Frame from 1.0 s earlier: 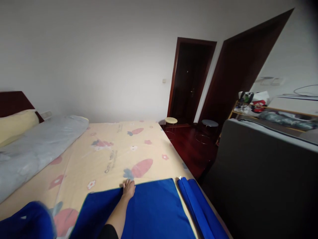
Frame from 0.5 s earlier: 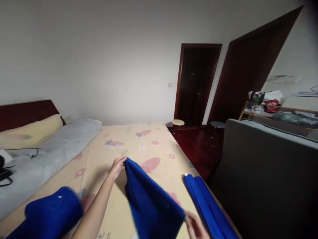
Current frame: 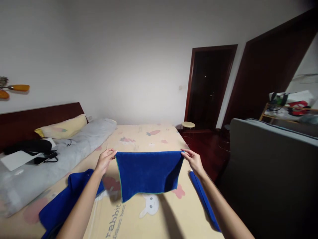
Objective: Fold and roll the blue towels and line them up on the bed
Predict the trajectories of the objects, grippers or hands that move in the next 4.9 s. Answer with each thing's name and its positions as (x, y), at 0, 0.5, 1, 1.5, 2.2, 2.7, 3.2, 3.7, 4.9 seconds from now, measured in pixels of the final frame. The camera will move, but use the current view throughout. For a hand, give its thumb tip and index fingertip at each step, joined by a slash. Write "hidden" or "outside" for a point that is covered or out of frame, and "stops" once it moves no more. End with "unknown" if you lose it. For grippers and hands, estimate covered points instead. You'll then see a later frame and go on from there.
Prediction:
blue towel with green trim: (148, 173) (148, 170) (148, 169) (149, 175) (150, 168) (153, 203) (154, 208) (154, 205) (154, 205)
left hand: (117, 151)/(115, 151) (111, 155)/(112, 151) (112, 156)/(111, 155) (115, 158)/(113, 160) (122, 171)/(122, 172) (118, 232)/(122, 236) (121, 238)/(128, 230) (135, 237)/(138, 226) (132, 236)/(137, 219)
right hand: (181, 153)/(181, 150) (181, 151)/(180, 148) (181, 149)/(182, 152) (178, 153)/(182, 158) (180, 169)/(179, 173) (188, 228)/(188, 230) (186, 227)/(184, 230) (177, 238)/(170, 229) (181, 238)/(177, 224)

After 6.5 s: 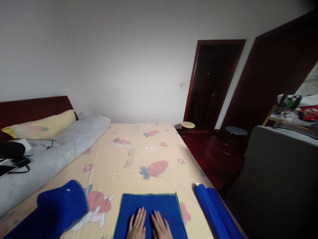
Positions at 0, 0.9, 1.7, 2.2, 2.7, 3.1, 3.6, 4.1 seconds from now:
left hand: (141, 227)/(146, 212) (143, 233)/(147, 220) unknown
right hand: (153, 229)/(150, 216) (156, 235)/(154, 222) unknown

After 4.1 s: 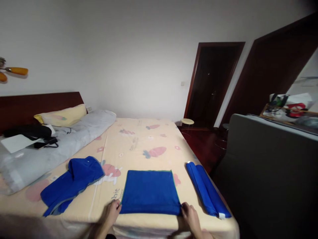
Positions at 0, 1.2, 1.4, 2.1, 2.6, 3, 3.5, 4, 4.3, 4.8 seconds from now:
blue towel with green trim: (151, 192) (150, 194) (150, 195) (150, 193) (150, 195) (150, 193) (150, 199) stops
left hand: (123, 205)/(122, 207) (119, 216)/(127, 207) (118, 214)/(122, 211) (130, 205)/(135, 199) (128, 216)/(132, 203) (120, 212)/(130, 202) (118, 208)/(121, 205) (142, 214)/(147, 206) (131, 217)/(135, 207) (119, 214)/(124, 204)
right hand: (182, 207)/(182, 209) (183, 219)/(175, 209) (182, 215)/(179, 212) (172, 210)/(167, 202) (176, 220)/(172, 209) (181, 214)/(174, 204) (182, 211)/(179, 207) (161, 215)/(156, 205) (172, 220)/(166, 208) (185, 217)/(179, 207)

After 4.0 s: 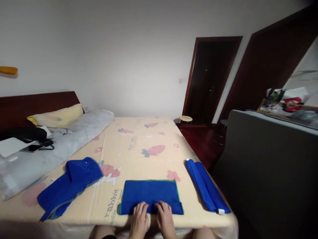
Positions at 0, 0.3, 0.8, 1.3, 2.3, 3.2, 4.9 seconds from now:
left hand: (142, 214)/(147, 205) (131, 217)/(135, 207) (118, 215)/(124, 204) (118, 210)/(121, 207) (135, 217)/(141, 205) (118, 203)/(121, 197) (140, 211)/(142, 201)
right hand: (161, 213)/(156, 204) (172, 218)/(166, 206) (185, 214)/(179, 204) (182, 208)/(181, 208) (169, 216)/(163, 205) (180, 201)/(178, 195) (163, 181)/(159, 173)

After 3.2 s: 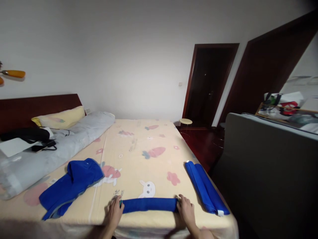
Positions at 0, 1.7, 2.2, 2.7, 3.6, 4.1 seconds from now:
blue towel with green trim: (150, 204) (154, 192) (155, 197) (172, 179) (207, 184) (205, 181)
left hand: (119, 204)/(122, 198) (140, 212)/(142, 202) unknown
right hand: (180, 202)/(178, 197) (164, 180)/(160, 172) (161, 187)/(154, 179) (180, 151)/(175, 147) (225, 218)/(219, 209) (205, 201)/(210, 190)

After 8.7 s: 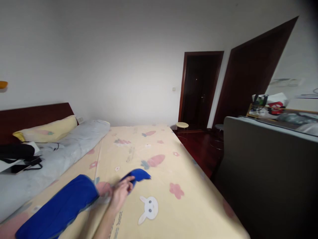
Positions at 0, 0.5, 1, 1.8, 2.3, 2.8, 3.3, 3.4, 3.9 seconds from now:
blue towel with gray trim: (134, 177) (166, 208) (166, 219) (160, 217) (160, 227) (165, 230) (164, 238) (164, 236) (155, 172)
left hand: (126, 183)/(132, 179) (158, 230)/(162, 226) (164, 235)/(158, 225) (162, 231)/(163, 230) (164, 234)/(162, 238) (139, 222)/(137, 222) (131, 220)/(133, 210) (131, 217)/(133, 206) (129, 170)/(129, 163)

